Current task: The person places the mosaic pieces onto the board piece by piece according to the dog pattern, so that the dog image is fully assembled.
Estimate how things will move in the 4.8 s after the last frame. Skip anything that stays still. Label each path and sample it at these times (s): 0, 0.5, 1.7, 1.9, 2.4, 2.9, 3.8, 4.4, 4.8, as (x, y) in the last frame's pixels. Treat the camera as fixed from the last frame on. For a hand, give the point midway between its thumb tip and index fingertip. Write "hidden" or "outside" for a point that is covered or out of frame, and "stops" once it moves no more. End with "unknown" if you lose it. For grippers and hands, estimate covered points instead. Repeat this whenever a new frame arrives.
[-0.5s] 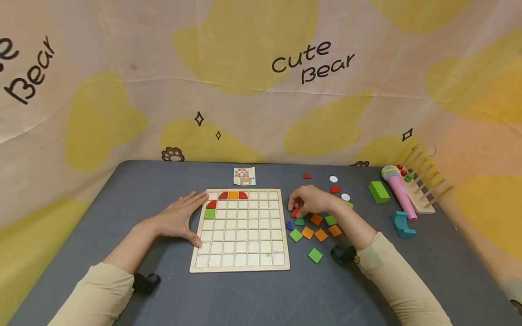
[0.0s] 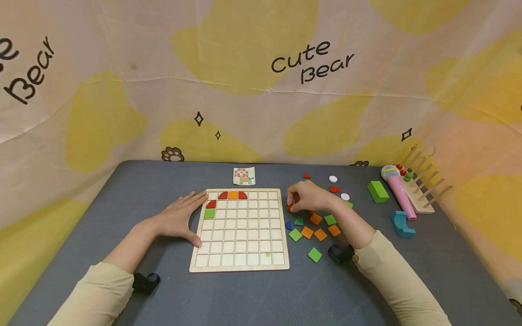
red quarter-circle tile: (290, 208) (275, 202) (216, 211) (209, 217) (208, 224) stops
right hand: (287, 209) (268, 202) (214, 208) (206, 214) (205, 221) (204, 223) (205, 224) (253, 188) (300, 165)

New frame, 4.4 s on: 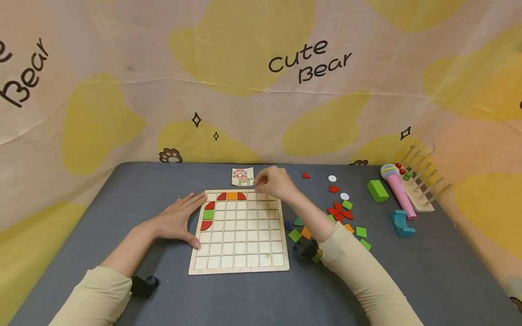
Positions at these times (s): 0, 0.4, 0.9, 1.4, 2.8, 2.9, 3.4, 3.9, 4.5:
white round eye tile: (332, 178) (332, 178) (332, 178) (331, 179) (267, 183) (263, 185) (244, 188) (223, 198) (220, 204)
right hand: (252, 189) (298, 165) (324, 171) (327, 177) (263, 182) (259, 183) (241, 188) (221, 195) (216, 202)

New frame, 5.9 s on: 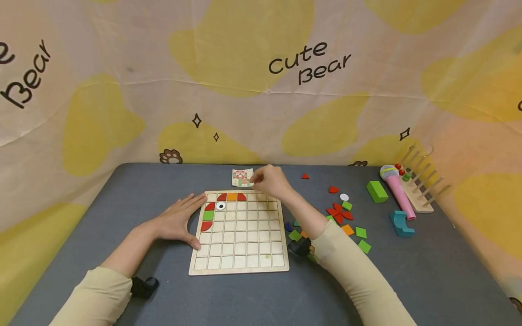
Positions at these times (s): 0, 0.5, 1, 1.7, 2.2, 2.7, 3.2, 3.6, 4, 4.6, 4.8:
white round eye tile: (344, 197) (344, 197) (344, 197) (344, 196) (343, 195) (329, 188) (300, 187) (283, 187) (262, 186) (241, 193) (241, 198)
right hand: (249, 186) (310, 176) (338, 186) (340, 196) (339, 197) (325, 189) (298, 184) (280, 185) (260, 186) (238, 191) (237, 198)

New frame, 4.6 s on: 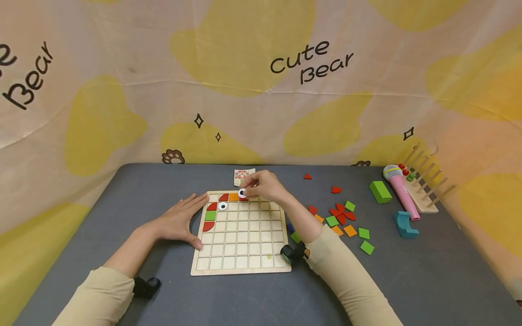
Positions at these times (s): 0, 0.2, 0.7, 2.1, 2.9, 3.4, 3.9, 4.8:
white round eye tile: (243, 194) (242, 199) (243, 206) stops
red triangle tile: (308, 177) (308, 177) (308, 177) (308, 177) (308, 177) (308, 177) (306, 179) (289, 180)
right hand: (239, 192) (239, 198) (239, 204) (256, 192) (304, 175) (306, 176) (304, 178) (284, 180)

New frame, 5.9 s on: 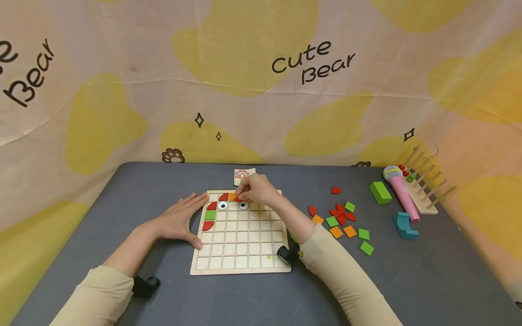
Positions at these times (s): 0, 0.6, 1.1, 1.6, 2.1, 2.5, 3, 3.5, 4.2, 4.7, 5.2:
red quarter-circle tile: (336, 190) (336, 190) (336, 190) (336, 190) (336, 190) (336, 190) (336, 190) (335, 191) (326, 185) (301, 185) (273, 188)
right hand: (234, 198) (229, 205) (227, 207) (234, 197) (283, 177) (318, 180) (334, 188) (332, 191) (322, 184) (295, 187) (267, 189)

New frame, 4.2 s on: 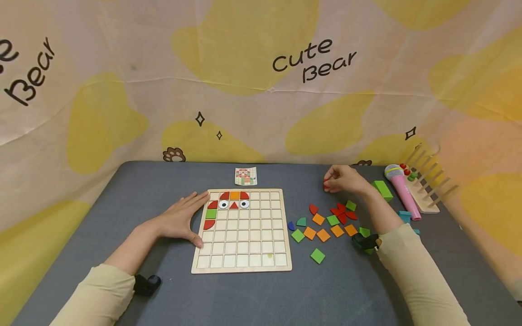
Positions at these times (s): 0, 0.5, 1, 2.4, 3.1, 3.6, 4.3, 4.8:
red quarter-circle tile: (327, 184) (302, 184) (274, 187) (245, 210) stops
right hand: (323, 182) (296, 186) (268, 188) (239, 210) (239, 213) (239, 210) (283, 189) (311, 204)

